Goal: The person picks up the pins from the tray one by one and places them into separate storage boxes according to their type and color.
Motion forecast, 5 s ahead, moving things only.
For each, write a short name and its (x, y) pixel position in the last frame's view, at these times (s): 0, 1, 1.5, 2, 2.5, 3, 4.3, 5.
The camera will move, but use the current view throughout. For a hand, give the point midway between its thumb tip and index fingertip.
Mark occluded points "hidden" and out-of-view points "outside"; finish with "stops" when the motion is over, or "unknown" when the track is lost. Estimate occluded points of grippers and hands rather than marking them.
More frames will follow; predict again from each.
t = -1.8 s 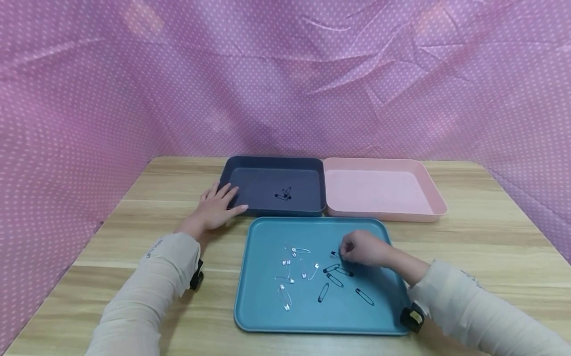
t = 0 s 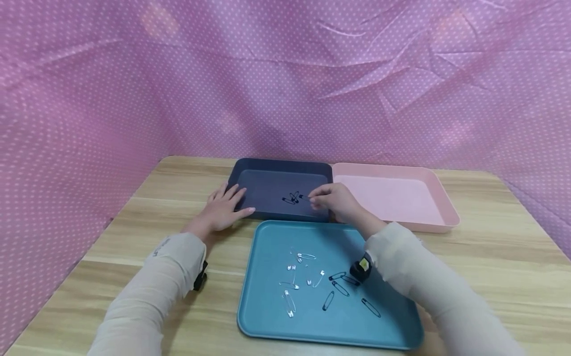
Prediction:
black safety pin: (307, 197) (297, 193) (293, 193) stops
right hand: (307, 198) (297, 191) (291, 190) (291, 189) (297, 185) (311, 186) (337, 230) (347, 265)

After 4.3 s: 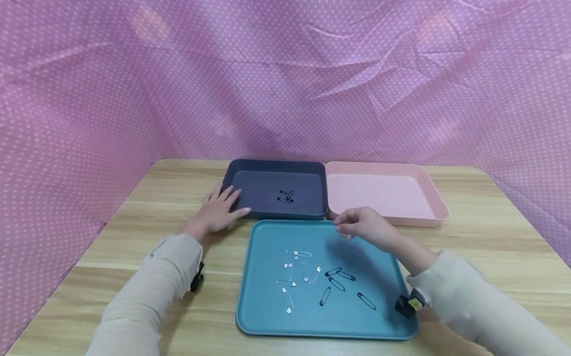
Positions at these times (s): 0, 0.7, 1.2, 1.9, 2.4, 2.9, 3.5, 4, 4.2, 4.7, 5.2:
black safety pin: (346, 275) (346, 275) (346, 275) (345, 275) (345, 273) (339, 254) (324, 221) (309, 204) (303, 200) (291, 195) (283, 194)
right hand: (330, 227) (341, 260) (343, 271) (344, 276) (344, 274) (338, 257) (320, 221) (307, 205) (303, 200) (291, 192) (282, 191)

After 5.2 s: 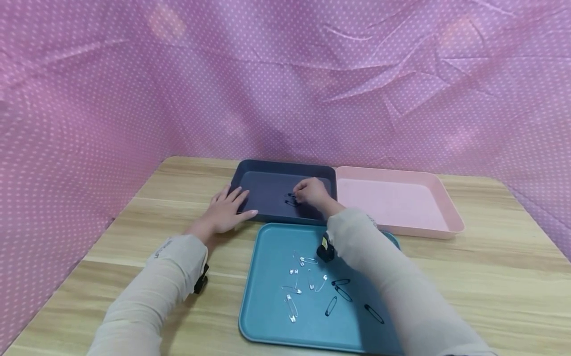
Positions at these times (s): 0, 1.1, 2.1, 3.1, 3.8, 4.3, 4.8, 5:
right hand: (291, 194) (292, 191) (325, 209) (361, 257) (365, 296) (368, 311) stops

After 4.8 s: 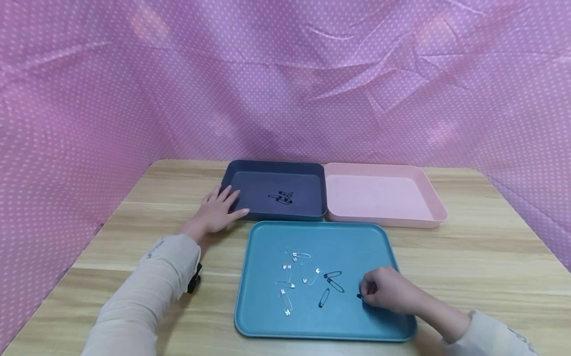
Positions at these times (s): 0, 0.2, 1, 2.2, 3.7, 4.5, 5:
black safety pin: (363, 299) (362, 299) (352, 267) (310, 188) (289, 192) stops
right hand: (359, 297) (359, 297) (351, 266) (306, 191) (287, 190) (291, 184) (300, 192)

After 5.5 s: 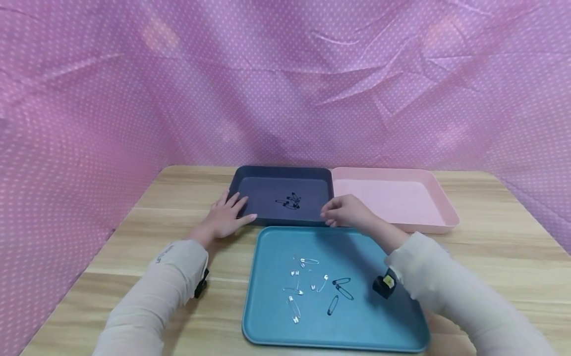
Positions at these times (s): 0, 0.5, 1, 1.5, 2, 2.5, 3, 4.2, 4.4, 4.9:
black safety pin: (342, 281) (342, 281) (342, 281) (342, 281) (340, 279) (340, 279) (337, 263) (304, 198) (298, 195) (291, 193)
right hand: (318, 214) (326, 235) (335, 254) (337, 270) (338, 276) (339, 275) (336, 262) (302, 201) (296, 198) (290, 192)

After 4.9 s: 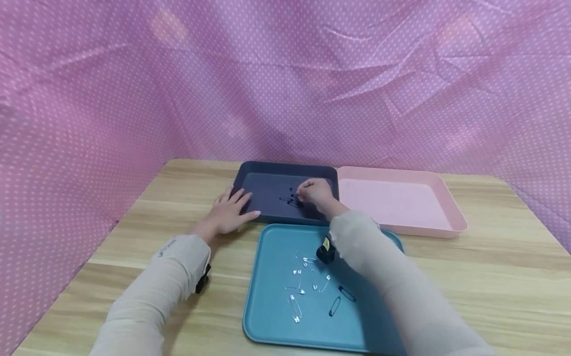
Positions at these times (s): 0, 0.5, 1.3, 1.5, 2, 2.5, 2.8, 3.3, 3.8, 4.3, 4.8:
right hand: (295, 191) (290, 193) (294, 192) (296, 193) (309, 202) (323, 222) (329, 235) (339, 256) (342, 275) (343, 288) (345, 289)

